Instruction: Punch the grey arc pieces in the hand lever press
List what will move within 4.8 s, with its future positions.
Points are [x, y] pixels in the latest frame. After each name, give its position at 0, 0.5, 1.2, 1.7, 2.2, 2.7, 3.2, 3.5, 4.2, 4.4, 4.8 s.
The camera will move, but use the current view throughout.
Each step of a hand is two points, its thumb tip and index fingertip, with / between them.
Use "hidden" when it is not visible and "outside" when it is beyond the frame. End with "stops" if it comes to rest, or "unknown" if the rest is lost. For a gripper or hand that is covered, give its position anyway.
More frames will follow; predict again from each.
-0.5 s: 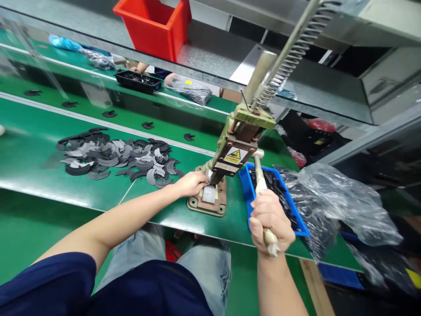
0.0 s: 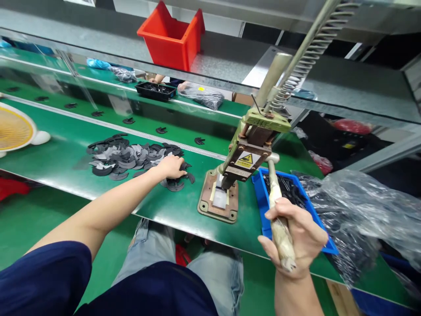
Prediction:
grey arc piece: [184, 165] [188, 165] [216, 184] [218, 182] [217, 182] hidden hidden hidden hidden hidden hidden
grey arc piece: hidden hidden hidden hidden hidden [193, 176] [193, 176] [193, 176] [198, 174] [198, 181] [203, 182]
left hand: [186, 173]/[182, 164] [192, 171]/[188, 171] [222, 187]/[216, 186] [224, 190]/[220, 184] [223, 190]/[220, 188] [180, 179]/[179, 175] [179, 191]/[179, 185] [180, 189]/[182, 182] [194, 176]/[197, 176] [195, 185]/[199, 183] [206, 181]/[201, 182]
right hand: [259, 236]/[291, 218] [268, 236]/[265, 240] [271, 234]/[266, 240] [272, 235]/[266, 240] [272, 233]/[267, 241] [270, 230]/[266, 238] stops

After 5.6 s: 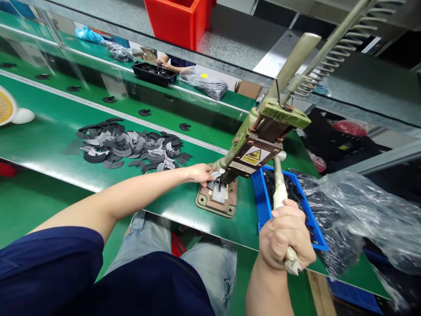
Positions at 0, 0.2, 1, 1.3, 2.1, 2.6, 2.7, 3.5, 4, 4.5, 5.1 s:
cream-wrapped press lever: [281, 200] [281, 199] [373, 171] stops
black plastic clip: [220, 183] [220, 183] [218, 200] [217, 209] [212, 210] [197, 168] [201, 149] [202, 133] stops
grey arc piece: hidden hidden [194, 199] [189, 213] [202, 214] [194, 171] [199, 150] [202, 135] stops
grey arc piece: [214, 175] [214, 177] [207, 193] [205, 205] [208, 206] [195, 169] [199, 150] hidden hidden hidden hidden
black plastic clip: hidden hidden hidden hidden hidden hidden hidden hidden [287, 211] [305, 215] [223, 225]
left hand: [217, 181]/[211, 178] [218, 182]/[213, 180] [214, 197]/[203, 196] [216, 208]/[205, 204] [213, 206]/[203, 198] [199, 172]/[195, 172] [200, 154]/[199, 153] [166, 181]/[165, 172] [174, 186]/[176, 179] [190, 194]/[192, 186] [217, 229]/[223, 223]
right hand: [277, 230]/[272, 240] [280, 231]/[273, 239] [211, 205]/[216, 199] [210, 207]/[212, 208] [212, 215]/[209, 210] [226, 227]/[227, 213] [230, 231]/[229, 218] [287, 214]/[289, 207] [286, 211]/[286, 209] [300, 216]/[306, 214] [229, 229]/[234, 226]

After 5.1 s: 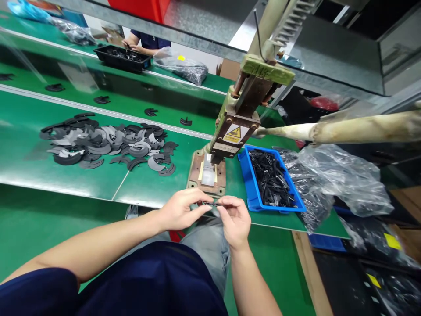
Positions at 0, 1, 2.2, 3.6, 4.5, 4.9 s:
cream-wrapped press lever: [339, 131] [337, 131] [264, 170] stops
black plastic clip: [213, 204] [207, 166] stops
left hand: [208, 208]/[213, 202] [202, 165]/[205, 166] [191, 171]/[194, 166] [207, 164]/[198, 162] [209, 167]/[209, 167] [160, 164]/[153, 156]
right hand: [219, 206]/[223, 203] [403, 147]/[398, 66] [255, 200]/[255, 205] [262, 203]/[255, 206] [261, 202]/[255, 206] [260, 200]/[255, 205]

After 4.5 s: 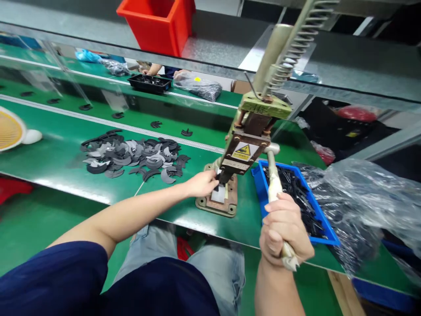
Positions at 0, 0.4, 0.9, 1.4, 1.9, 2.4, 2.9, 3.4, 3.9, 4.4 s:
cream-wrapped press lever: [276, 193] [275, 192] [275, 193] [274, 191] [273, 192] [273, 190] [367, 152] stops
black plastic clip: [220, 183] [220, 183] [220, 183] [220, 183] [220, 183] [220, 183] [215, 181] [215, 205] [214, 206] [213, 213]
grey arc piece: [216, 177] hidden hidden hidden hidden hidden [208, 179] [204, 201] [206, 207] [206, 212]
grey arc piece: hidden [170, 179] [179, 180] [193, 174] [212, 177] [212, 177] [207, 181] [206, 199] [207, 208] [207, 213]
left hand: [219, 183]/[219, 183] [171, 177]/[165, 169] [176, 183]/[175, 180] [198, 179]/[195, 180] [217, 180]/[212, 179] [217, 181]/[210, 178] [215, 179]/[206, 179] [213, 202]/[203, 199] [211, 199]/[203, 195] [217, 206]/[199, 206]
right hand: [272, 230]/[266, 234] [271, 227]/[267, 232] [270, 227]/[267, 232] [270, 227]/[266, 233] [271, 226]/[268, 234] [276, 228]/[269, 236] [341, 180]/[365, 146] [210, 203]/[212, 206] [214, 212]/[212, 207] [215, 218]/[211, 212]

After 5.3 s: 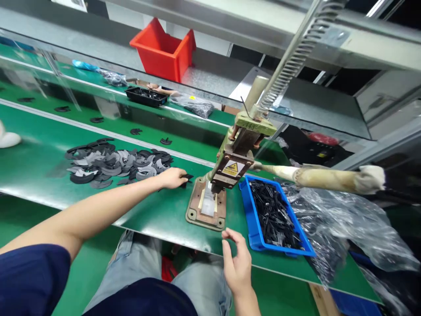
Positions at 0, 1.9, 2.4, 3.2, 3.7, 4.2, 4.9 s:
black plastic clip: [187, 176] [178, 149] stops
grey arc piece: [185, 178] [178, 150] stops
black plastic clip: hidden hidden [279, 211] [197, 233] [195, 236] [182, 290] [178, 282]
left hand: [190, 179]/[185, 181] [138, 188]/[128, 177] [173, 191]/[166, 176] [193, 239]/[199, 231] [198, 237]/[191, 235] [191, 281]/[178, 292] [184, 279]/[179, 270]
right hand: [226, 243]/[227, 230] [267, 213]/[275, 215] [283, 212]/[283, 206] [205, 240]/[210, 226] [203, 242]/[201, 228] [176, 284]/[172, 262] [179, 282]/[186, 254]

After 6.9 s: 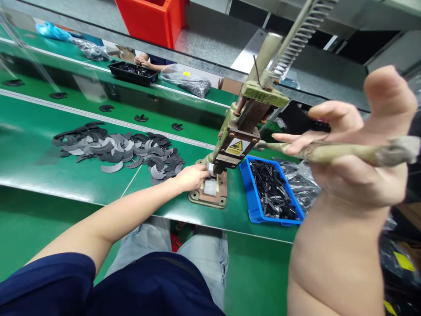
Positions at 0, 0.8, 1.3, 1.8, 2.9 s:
cream-wrapped press lever: [307, 169] [261, 182] stops
grey arc piece: hidden hidden [180, 172] [184, 165] [207, 173]
left hand: [206, 177]/[210, 178] [203, 173]/[206, 172] [176, 172]/[183, 167] [185, 168]/[188, 167] [213, 177]/[210, 175]

